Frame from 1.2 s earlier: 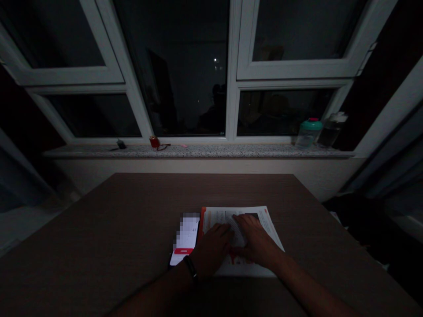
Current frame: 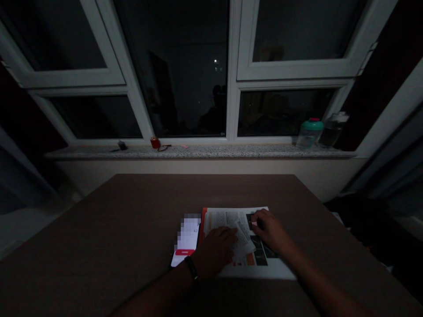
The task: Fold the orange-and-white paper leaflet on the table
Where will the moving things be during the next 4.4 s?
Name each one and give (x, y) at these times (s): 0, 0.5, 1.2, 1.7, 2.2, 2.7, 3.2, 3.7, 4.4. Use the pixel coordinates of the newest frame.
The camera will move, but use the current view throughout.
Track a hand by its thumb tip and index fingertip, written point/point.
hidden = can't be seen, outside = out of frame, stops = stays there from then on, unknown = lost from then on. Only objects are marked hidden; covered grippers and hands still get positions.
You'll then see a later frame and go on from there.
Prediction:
left hand: (229, 253)/(241, 240) (228, 251)/(242, 247) (230, 253)/(239, 250) (228, 253)/(243, 244) (231, 255)/(244, 246) (231, 254)/(245, 247) (228, 253)/(242, 245) (231, 250)/(239, 234) (228, 249)/(238, 235)
right hand: (256, 225)/(253, 224) (240, 232)/(238, 235) (242, 227)/(242, 231) (248, 219)/(247, 218) (242, 227)/(247, 228) (240, 229)/(246, 230) (248, 216)/(251, 219) (245, 219)/(245, 217) (239, 228)/(242, 229)

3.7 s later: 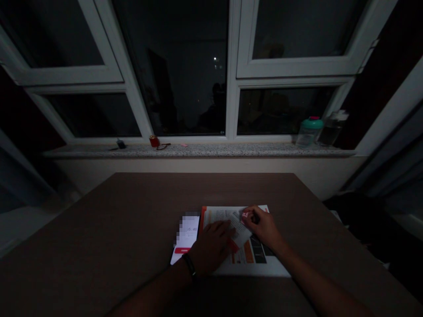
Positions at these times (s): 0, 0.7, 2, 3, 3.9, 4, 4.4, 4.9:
left hand: (230, 248)/(238, 232) (227, 247)/(237, 234) (231, 250)/(239, 236) (224, 250)/(239, 243) (233, 255)/(242, 240) (233, 255)/(242, 240) (232, 257)/(242, 241) (236, 260)/(243, 241)
right hand: (244, 218)/(244, 216) (238, 227)/(241, 228) (242, 234)/(244, 235) (242, 225)/(245, 226) (243, 224)/(244, 224) (243, 228)/(243, 226) (244, 228)/(244, 227) (242, 228)/(246, 230)

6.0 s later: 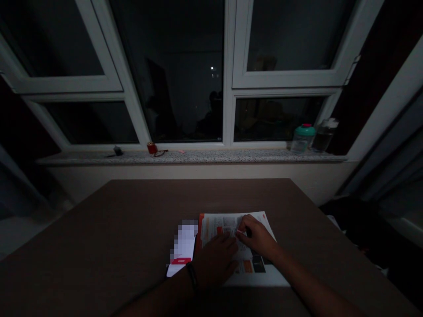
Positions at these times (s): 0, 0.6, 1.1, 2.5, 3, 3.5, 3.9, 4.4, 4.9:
folded orange-and-white paper leaflet: (234, 244) (235, 245) (234, 244) (225, 239) (226, 239) (221, 241) (221, 242) (231, 243) (231, 244)
left hand: (237, 266)/(241, 249) (230, 256)/(240, 249) (228, 257)/(239, 245) (235, 267)/(237, 240) (234, 267)/(238, 241) (232, 264)/(235, 241) (233, 263)/(235, 240) (226, 254)/(233, 235) (223, 252)/(233, 236)
right hand: (239, 233)/(243, 235) (242, 229)/(246, 231) (245, 224)/(246, 226) (242, 236)/(239, 237) (244, 234)/(243, 235) (251, 226)/(247, 229) (248, 226)/(247, 230) (245, 229)/(244, 233) (241, 243)/(239, 236)

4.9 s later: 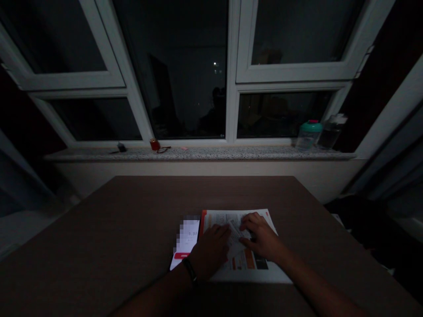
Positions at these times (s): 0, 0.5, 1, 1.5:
left hand: (225, 248)/(235, 233) (227, 249)/(234, 233) (233, 258)/(235, 234) (235, 259)/(238, 236)

